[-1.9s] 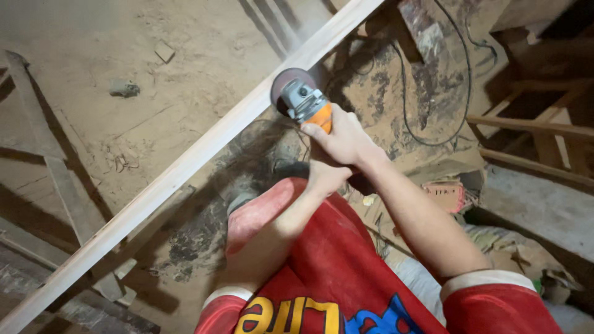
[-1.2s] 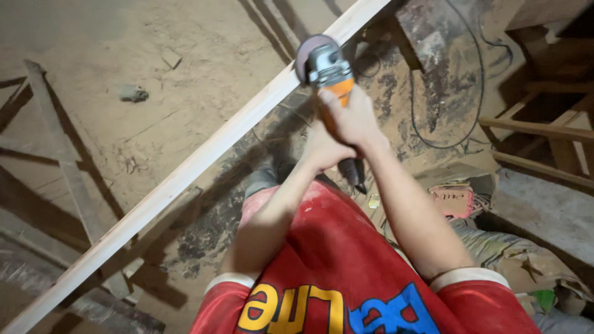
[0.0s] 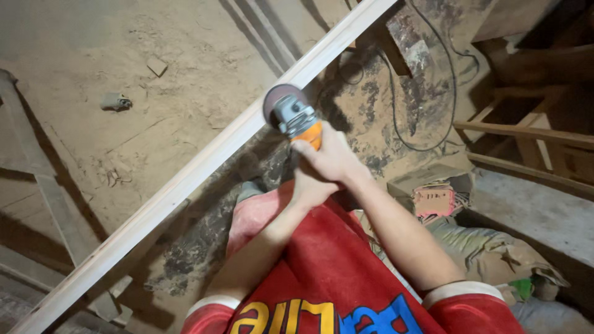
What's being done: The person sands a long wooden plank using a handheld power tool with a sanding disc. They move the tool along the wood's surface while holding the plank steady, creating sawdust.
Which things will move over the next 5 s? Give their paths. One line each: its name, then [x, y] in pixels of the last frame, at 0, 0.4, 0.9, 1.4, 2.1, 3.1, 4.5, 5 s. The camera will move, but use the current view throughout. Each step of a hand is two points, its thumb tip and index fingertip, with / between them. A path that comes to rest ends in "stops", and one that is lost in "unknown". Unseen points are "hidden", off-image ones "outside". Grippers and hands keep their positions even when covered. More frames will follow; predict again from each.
orange angle grinder with sanding disc: [305, 133] [340, 98] [378, 57] [340, 85] [330, 91] [373, 91] [366, 79] [420, 39]
left hand: [348, 174]/[325, 142] [383, 148]/[367, 114] [406, 114]/[386, 76] [371, 139]/[346, 102] [377, 122]/[361, 99] [401, 135]/[366, 92] [418, 125]/[379, 90] [494, 87]/[464, 46]
right hand: [296, 143]/[310, 125] [332, 107]/[345, 92] [370, 61]/[376, 51] [331, 89]/[341, 82] [322, 100]/[338, 85] [359, 94]/[357, 87] [353, 91]/[358, 73] [416, 49]/[424, 26]

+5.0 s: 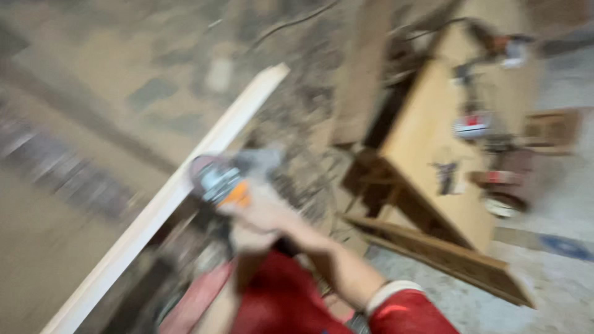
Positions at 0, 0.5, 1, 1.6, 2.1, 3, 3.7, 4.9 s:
orange angle grinder with sanding disc: [234, 193] [279, 150] [307, 124] [225, 215] [280, 156] [178, 253] outside [144, 265]
left hand: [294, 219]/[271, 192] [319, 187]/[303, 166] [334, 166]/[302, 132] [284, 244]/[248, 215] [316, 203]/[289, 165] [222, 298]/[187, 261] outside [194, 306]/[166, 276]
right hand: [226, 205]/[234, 185] [273, 156]/[282, 143] [302, 121]/[302, 119] [218, 226]/[229, 206] [274, 162]/[278, 156] [163, 259]/[164, 253] outside [133, 268]/[138, 270]

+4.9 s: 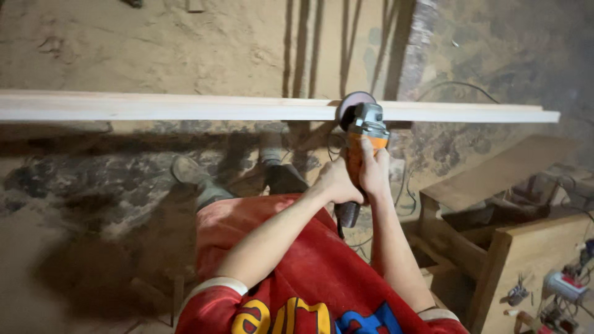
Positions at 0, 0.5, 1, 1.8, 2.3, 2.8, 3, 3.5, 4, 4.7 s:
orange angle grinder with sanding disc: [364, 145] [291, 130] [182, 130] outside outside outside outside [189, 203] [229, 268] [285, 242]
long pale wooden plank: [213, 108] [213, 108] [213, 108] [213, 108] [213, 108] [213, 108] [213, 108] [213, 108] [264, 50] [317, 90]
left hand: [364, 201]/[353, 165] [307, 186]/[286, 145] [210, 189]/[185, 151] [24, 198]/[5, 159] outside outside outside [41, 136]/[46, 107] [138, 56]/[106, 7] [212, 97]/[224, 69]
right hand: [365, 140]/[356, 144] [287, 124]/[279, 125] [170, 126]/[171, 127] outside outside outside outside [159, 209]/[173, 201] [213, 261]/[213, 261] [271, 235]/[272, 233]

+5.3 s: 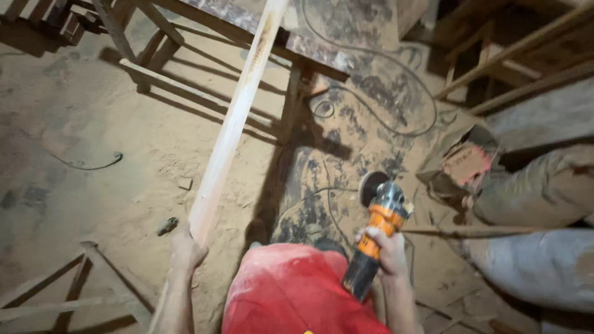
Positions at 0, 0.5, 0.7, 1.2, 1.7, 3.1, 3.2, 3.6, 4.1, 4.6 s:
orange angle grinder with sanding disc: [382, 223] [392, 227] [396, 227] [383, 227] [366, 228] outside outside outside outside outside
long pale wooden plank: [227, 139] [240, 154] [249, 162] [265, 164] [242, 175] outside outside outside outside outside
left hand: [202, 249]/[186, 223] [203, 322]/[193, 299] outside/[194, 318] [226, 310]/[213, 293] [215, 261]/[203, 254] outside outside outside outside outside
right hand: [371, 231]/[369, 221] [383, 232]/[379, 229] [385, 234]/[382, 230] [372, 235]/[370, 231] [356, 239]/[352, 236] outside outside outside outside outside

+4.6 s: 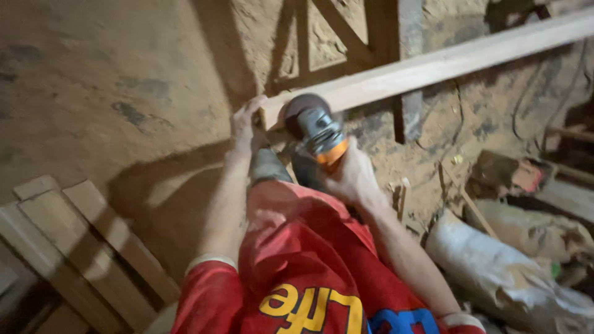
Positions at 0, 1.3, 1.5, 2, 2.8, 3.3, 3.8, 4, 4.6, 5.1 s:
orange angle grinder with sanding disc: [329, 150] [292, 153] [313, 148] [390, 128] [325, 144] [363, 143] [416, 118] [393, 116] [321, 122] [369, 125]
long pale wooden plank: [510, 45] [477, 48] [480, 51] [488, 54] [492, 51] [448, 61] [460, 59] [462, 58] [433, 57] [451, 65]
left hand: [263, 112]/[264, 97] [262, 106]/[260, 93] [260, 105]/[262, 90] [266, 110]/[264, 91] [278, 96]/[275, 80] [251, 131]/[240, 96] [242, 96]/[243, 95] [245, 93]/[246, 94] [235, 92]/[238, 93] [240, 91]/[244, 91]
right hand: [323, 168]/[343, 145] [291, 171]/[310, 149] [310, 166]/[328, 144] [371, 141]/[389, 125] [321, 158]/[343, 134] [347, 152]/[369, 135] [396, 124]/[403, 120] [375, 121]/[398, 113] [309, 135]/[332, 119] [356, 137]/[377, 122]

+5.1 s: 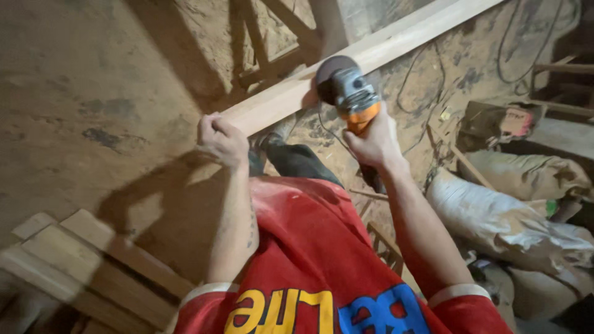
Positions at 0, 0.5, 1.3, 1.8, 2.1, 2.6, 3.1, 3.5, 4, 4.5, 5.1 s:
orange angle grinder with sanding disc: [360, 113] [465, 89] [522, 67] [415, 101] [393, 108] [482, 89] [522, 80] [573, 63] [508, 67] [448, 82] [446, 91]
long pale wooden plank: [441, 17] [554, 14] outside [576, 3] outside [593, 8] [576, 20] [589, 18] outside [552, 11] [557, 3]
left hand: [215, 120]/[220, 117] [234, 112]/[237, 111] [234, 114]/[234, 117] [248, 96]/[250, 97] [255, 91]/[250, 98] [300, 102]/[276, 87] [323, 116]/[304, 95] [301, 124]/[285, 107] [302, 126]/[285, 118] [309, 124]/[290, 114] [307, 116]/[290, 109]
right hand: [348, 131]/[369, 105] [448, 101]/[466, 83] [505, 78]/[530, 64] [407, 121]/[430, 96] [392, 132]/[409, 104] [469, 101]/[488, 84] [505, 87]/[521, 74] [551, 69]/[557, 67] [491, 79]/[515, 63] [437, 97]/[458, 79] [441, 113]/[461, 88]

